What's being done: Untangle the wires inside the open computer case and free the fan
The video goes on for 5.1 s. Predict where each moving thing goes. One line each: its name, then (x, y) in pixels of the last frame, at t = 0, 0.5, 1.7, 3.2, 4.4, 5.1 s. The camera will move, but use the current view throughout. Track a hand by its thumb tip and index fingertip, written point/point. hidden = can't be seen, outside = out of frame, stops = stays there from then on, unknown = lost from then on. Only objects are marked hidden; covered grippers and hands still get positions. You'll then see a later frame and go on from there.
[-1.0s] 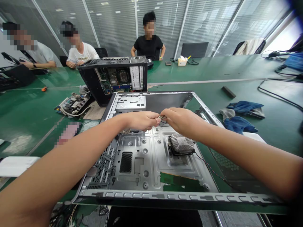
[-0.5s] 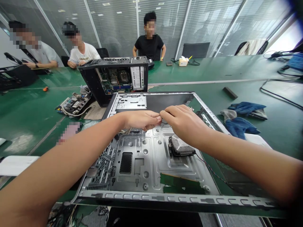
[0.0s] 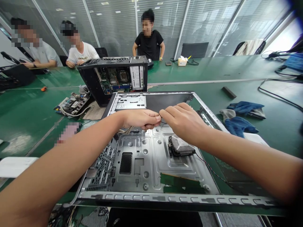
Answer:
left hand: (165, 124)/(155, 126) (163, 122)/(161, 129) (161, 128)/(156, 134) (161, 130)/(155, 135) (160, 130)/(154, 134) (158, 132)/(154, 136)
right hand: (169, 116)/(166, 120) (169, 115)/(165, 119) (171, 121)/(170, 124) (163, 124)/(170, 127) stops

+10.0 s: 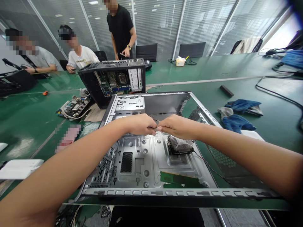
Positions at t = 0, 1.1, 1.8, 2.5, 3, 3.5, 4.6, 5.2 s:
left hand: (156, 135)/(149, 136) (156, 131)/(151, 133) (155, 130)/(152, 132) (156, 130)/(152, 131) (155, 132)/(151, 135) (154, 130)/(150, 133) (153, 127)/(150, 129) (153, 126)/(150, 129)

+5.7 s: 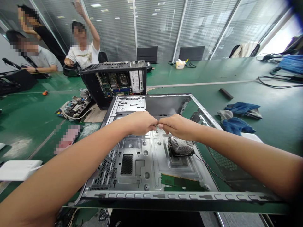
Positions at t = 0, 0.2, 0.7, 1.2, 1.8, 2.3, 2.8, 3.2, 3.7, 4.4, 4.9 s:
left hand: (155, 128)/(151, 130) (155, 128)/(151, 130) (154, 128)/(151, 130) (155, 128)/(151, 130) (154, 128)/(151, 131) (155, 130)/(152, 131) (154, 130)/(152, 132) (155, 131)/(152, 133) (155, 131)/(154, 135) (154, 133)/(151, 137) (153, 134)/(149, 139)
right hand: (159, 126)/(166, 132) (159, 126)/(166, 132) (160, 126)/(165, 133) (159, 126)/(166, 133) (159, 127)/(166, 134) (159, 128)/(166, 135) (159, 129)/(165, 136) (159, 129)/(165, 136) (159, 129)/(161, 132) (157, 132)/(159, 132) (159, 132)/(157, 129)

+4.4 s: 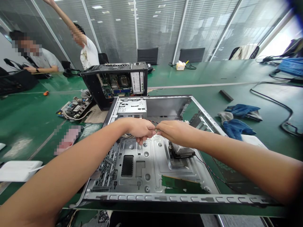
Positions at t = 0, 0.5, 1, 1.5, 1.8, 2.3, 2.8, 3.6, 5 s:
bundle of thin wires: (156, 130) (158, 130) (156, 125) (157, 125) (158, 127) (157, 129) (158, 126) (159, 131) (157, 124)
left hand: (156, 135)/(152, 139) (154, 136)/(150, 140) (156, 132)/(152, 136) (157, 131)/(152, 135) (159, 132)/(151, 136) (161, 133)/(158, 142) (158, 132)/(152, 136) (157, 135)/(152, 137) (158, 128)/(153, 135)
right hand: (158, 133)/(160, 133) (160, 134)/(158, 130) (163, 123)/(157, 126) (163, 125)/(163, 127) (162, 127)/(165, 129) (163, 127)/(164, 129) (164, 126)/(166, 128) (162, 137)/(163, 135) (165, 123)/(156, 124)

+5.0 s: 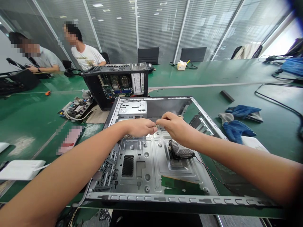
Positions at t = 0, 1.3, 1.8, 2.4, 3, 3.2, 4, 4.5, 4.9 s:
bundle of thin wires: (157, 125) (158, 127) (158, 128) (159, 129) (158, 133) stops
left hand: (158, 130)/(153, 136) (158, 132)/(153, 138) (158, 132)/(152, 138) (158, 133)/(152, 139) (158, 140)/(151, 143) (158, 143)/(153, 146) (154, 141)/(148, 145) (156, 142)/(151, 150) (155, 140)/(149, 146)
right hand: (165, 125)/(157, 126) (167, 127)/(168, 130) (165, 127)/(169, 132) (162, 130)/(166, 133) (157, 136)/(165, 136) (158, 138)/(165, 138) (158, 137)/(165, 138) stops

